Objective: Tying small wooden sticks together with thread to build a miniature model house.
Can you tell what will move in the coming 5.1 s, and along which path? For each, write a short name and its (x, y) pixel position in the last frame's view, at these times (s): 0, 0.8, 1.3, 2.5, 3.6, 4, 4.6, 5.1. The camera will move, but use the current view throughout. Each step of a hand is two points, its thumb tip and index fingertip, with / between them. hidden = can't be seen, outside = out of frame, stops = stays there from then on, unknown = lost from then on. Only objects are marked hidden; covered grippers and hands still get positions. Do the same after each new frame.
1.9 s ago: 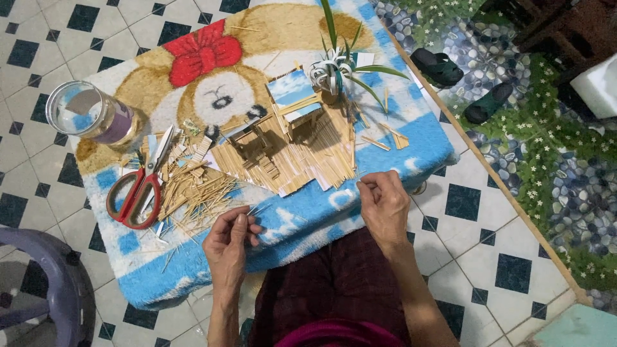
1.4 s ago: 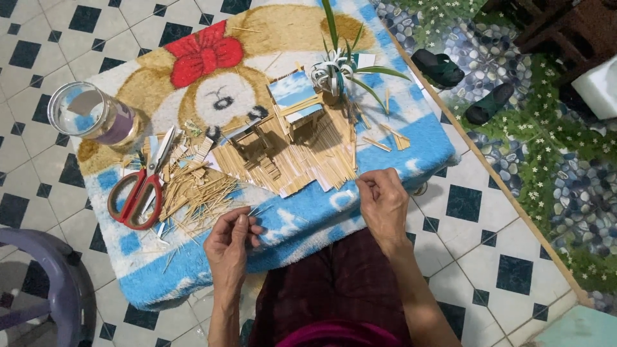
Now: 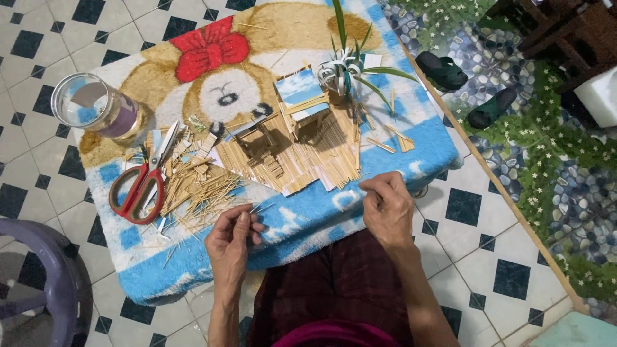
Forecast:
left hand: (246, 216)/(250, 207) (247, 217)/(250, 208) (240, 226)/(243, 214) (297, 292)/(308, 271) (275, 223)/(272, 208) stops
right hand: (371, 193)/(362, 186) (369, 190)/(361, 184) (356, 219)/(348, 212) (314, 283)/(314, 281) (348, 220)/(349, 224) (346, 217)/(347, 223) (341, 211)/(341, 216) (340, 209)/(340, 213)

